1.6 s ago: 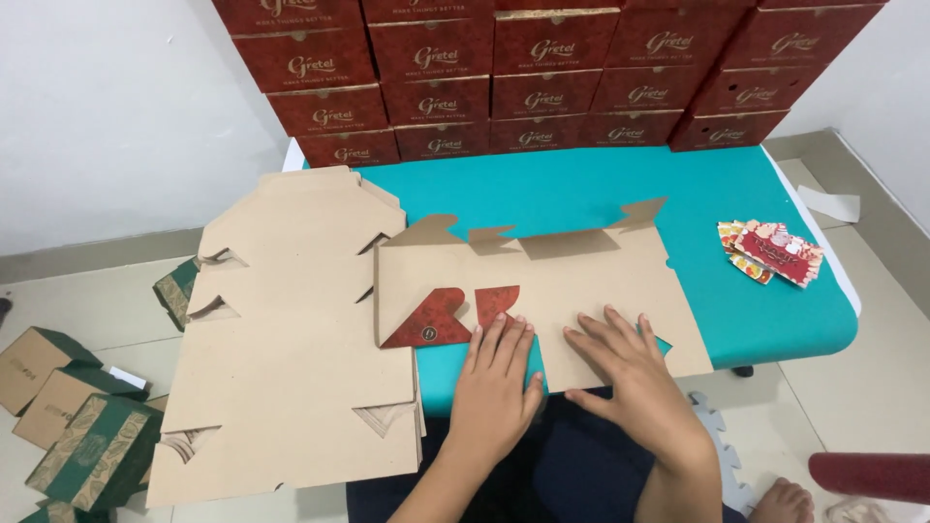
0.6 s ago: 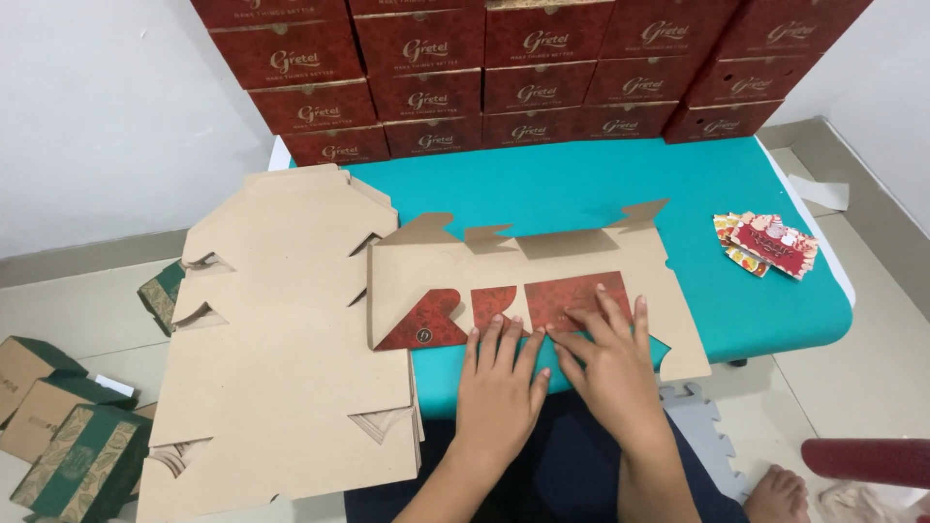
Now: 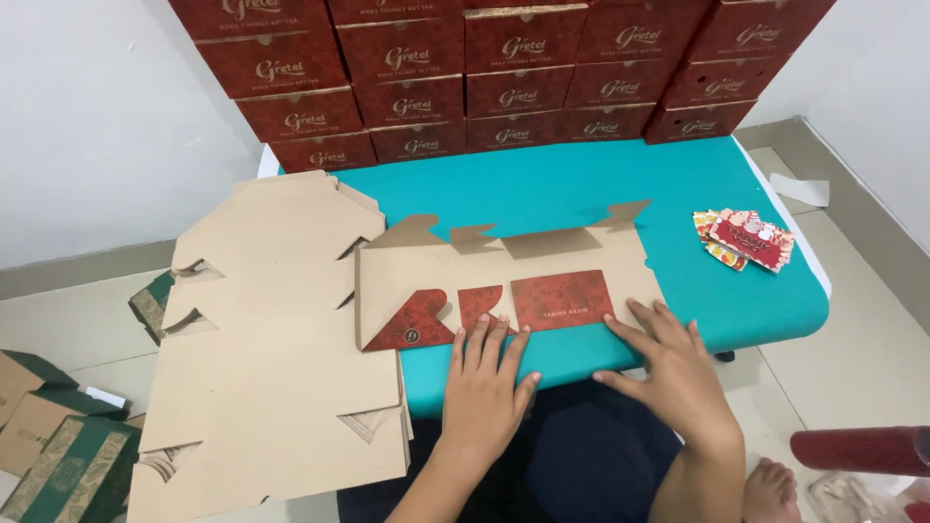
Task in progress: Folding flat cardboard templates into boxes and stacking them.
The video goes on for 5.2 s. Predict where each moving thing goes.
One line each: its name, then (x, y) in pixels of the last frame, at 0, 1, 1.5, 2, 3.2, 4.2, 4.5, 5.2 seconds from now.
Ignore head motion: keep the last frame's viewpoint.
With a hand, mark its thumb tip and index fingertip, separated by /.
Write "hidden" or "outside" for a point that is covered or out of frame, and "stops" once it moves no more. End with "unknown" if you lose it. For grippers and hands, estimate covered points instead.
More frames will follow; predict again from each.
red and tan cardboard box template: (509, 280) (511, 278) (502, 285) (502, 280) (511, 276) (534, 266) (531, 261) (532, 283)
left hand: (539, 373)/(522, 326) (542, 347)/(504, 292) (552, 331)/(523, 277) (561, 335)/(546, 292) (517, 320)/(521, 315) (548, 320)/(566, 309) (555, 320)/(525, 297) (568, 347)/(516, 299)
right hand: (591, 385)/(606, 320) (685, 308)/(685, 295) (618, 308)/(616, 299) (613, 306)/(590, 296) (603, 304)/(581, 296) (650, 305)/(644, 278) (625, 305)/(643, 268) (604, 330)/(585, 318)

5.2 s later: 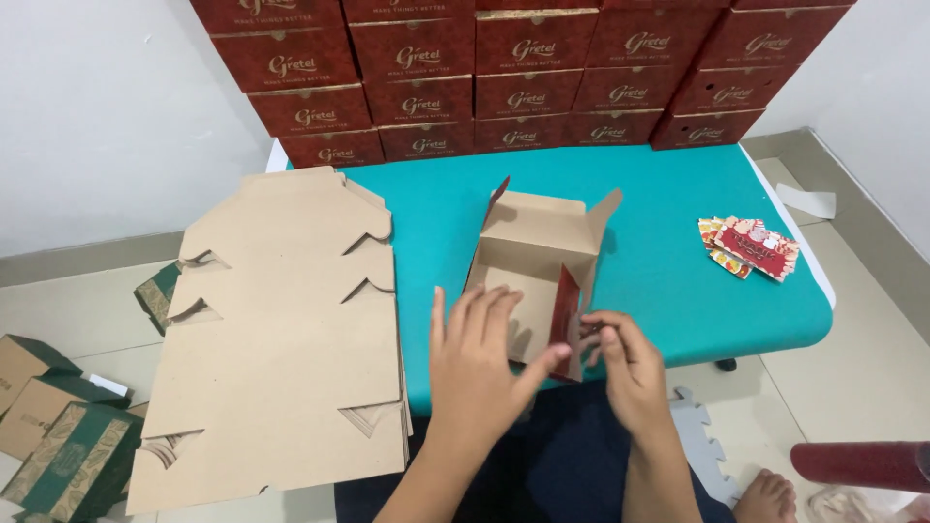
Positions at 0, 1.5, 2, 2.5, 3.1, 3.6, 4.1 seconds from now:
left hand: (569, 346)/(519, 297) (505, 348)/(518, 317) (487, 342)/(481, 335) (501, 341)/(500, 332) (500, 341)/(500, 329) (501, 340)/(504, 331) (525, 354)/(522, 286)
right hand: (605, 331)/(586, 319) (556, 341)/(544, 321) (558, 343)/(543, 319) (555, 339)/(544, 319) (554, 338)/(544, 319) (553, 338)/(544, 320) (531, 362)/(524, 333)

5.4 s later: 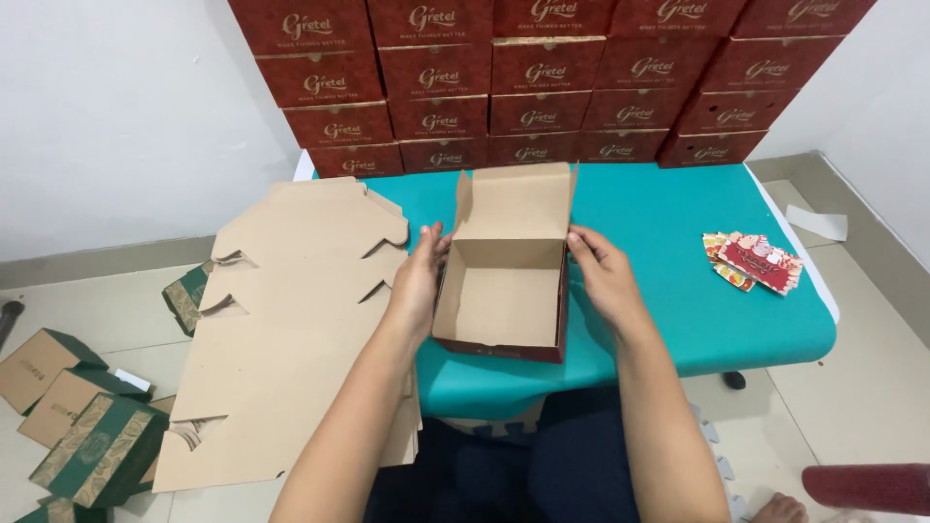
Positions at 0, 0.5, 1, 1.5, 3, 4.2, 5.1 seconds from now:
red and tan cardboard box template: (506, 276) (496, 267) (493, 277) (495, 285) (498, 300) (506, 295) (494, 287)
left hand: (425, 228)/(438, 225) (433, 227)/(424, 199) (446, 253)/(428, 217) (450, 265)/(431, 221) (439, 300)/(431, 241) (462, 355)/(457, 318) (539, 410)/(461, 337)
right hand: (573, 240)/(562, 229) (558, 251)/(546, 239) (563, 244)/(557, 217) (558, 260)/(557, 226) (543, 291)/(545, 241) (563, 342)/(555, 308) (544, 369)/(555, 313)

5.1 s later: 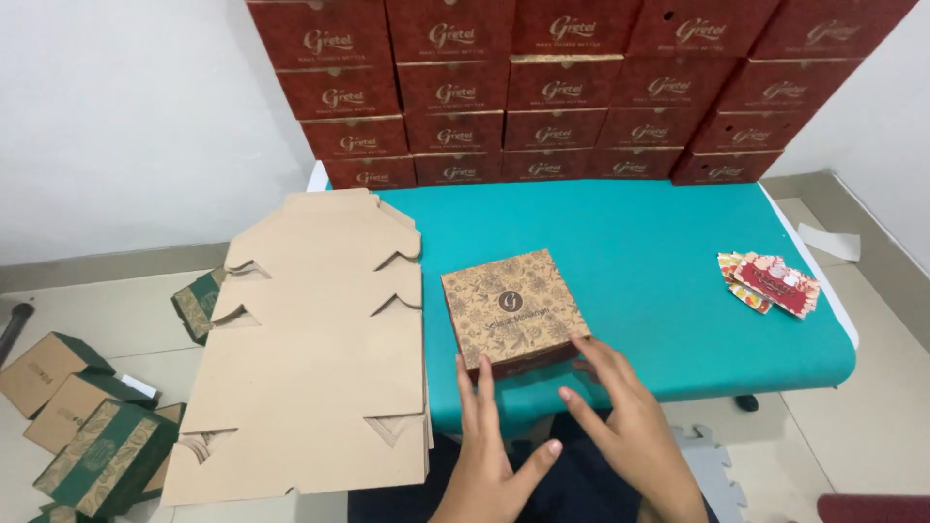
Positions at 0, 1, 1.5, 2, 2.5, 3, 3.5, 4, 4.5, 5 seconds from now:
red and tan cardboard box template: (513, 311) outside outside hidden hidden hidden hidden hidden hidden hidden
red and tan cardboard box template: (311, 346) (311, 346) (311, 346) (308, 328) (287, 353) (244, 346) (518, 292) (532, 293) stops
left hand: (558, 440)/(478, 361) outside (324, 131)/(286, 50) (255, 486)/(256, 393) (224, 504)/(228, 428) (193, 425)/(214, 386) (493, 388)/(498, 362) (554, 444)/(533, 372) (556, 451)/(533, 377) (543, 445)/(527, 380)
right hand: (563, 396)/(574, 338) outside (355, 110)/(338, 54) (377, 459)/(338, 418) (359, 476)/(340, 432) (370, 385)/(331, 377) (614, 384)/(623, 376) (555, 402)/(552, 379) (614, 405)/(610, 385) (585, 404)/(580, 354)

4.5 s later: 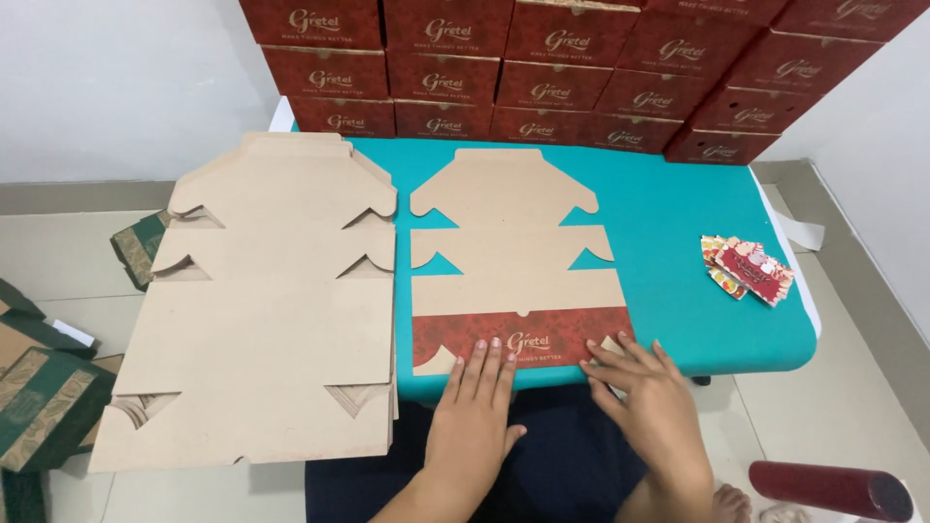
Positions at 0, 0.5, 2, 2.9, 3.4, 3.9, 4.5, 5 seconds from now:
red and tan cardboard box template: (514, 266) (513, 266) (526, 276) (527, 278) (529, 281) (553, 300) (545, 278) (545, 278)
left hand: (525, 430)/(507, 355) (513, 425)/(502, 359) (536, 404)/(511, 328) (511, 393)/(472, 334) (506, 366)/(460, 309) (526, 392)/(487, 316) (534, 404)/(511, 330) (529, 406)/(517, 332)
right hand: (588, 388)/(585, 367) (559, 386)/(558, 334) (538, 332)/(535, 315) (605, 354)/(593, 342) (574, 344)/(614, 297) (608, 349)/(635, 334) (538, 365)/(530, 344) (600, 373)/(589, 356)

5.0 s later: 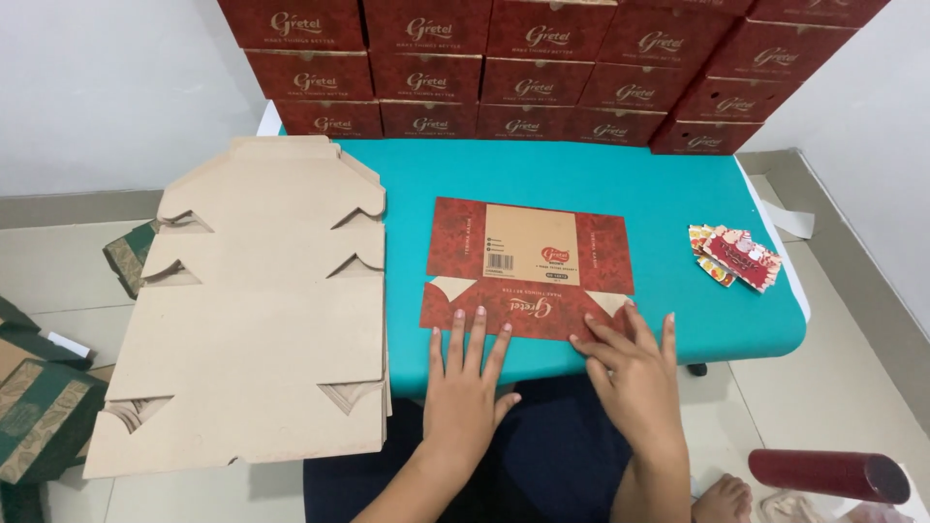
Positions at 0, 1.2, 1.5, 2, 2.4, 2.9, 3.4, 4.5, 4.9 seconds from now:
red and tan cardboard box template: (529, 269) (526, 268) (526, 268) (527, 270) (530, 272) (530, 260) (548, 256) (526, 271) (532, 271)
left hand: (519, 397)/(503, 324) (513, 396)/(501, 322) (511, 395)/(501, 323) (510, 395)/(499, 324) (510, 393)/(497, 322) (509, 391)/(496, 321) (514, 395)/(500, 320) (397, 341)/(395, 292) (418, 335)/(386, 270)
right hand: (587, 360)/(576, 344) (637, 248)/(638, 228) (603, 292)/(607, 302) (602, 301)/(612, 308) (650, 294)/(647, 269) (664, 261)/(657, 238) (652, 266)/(644, 245) (511, 379)/(498, 340) (428, 379)/(438, 325)

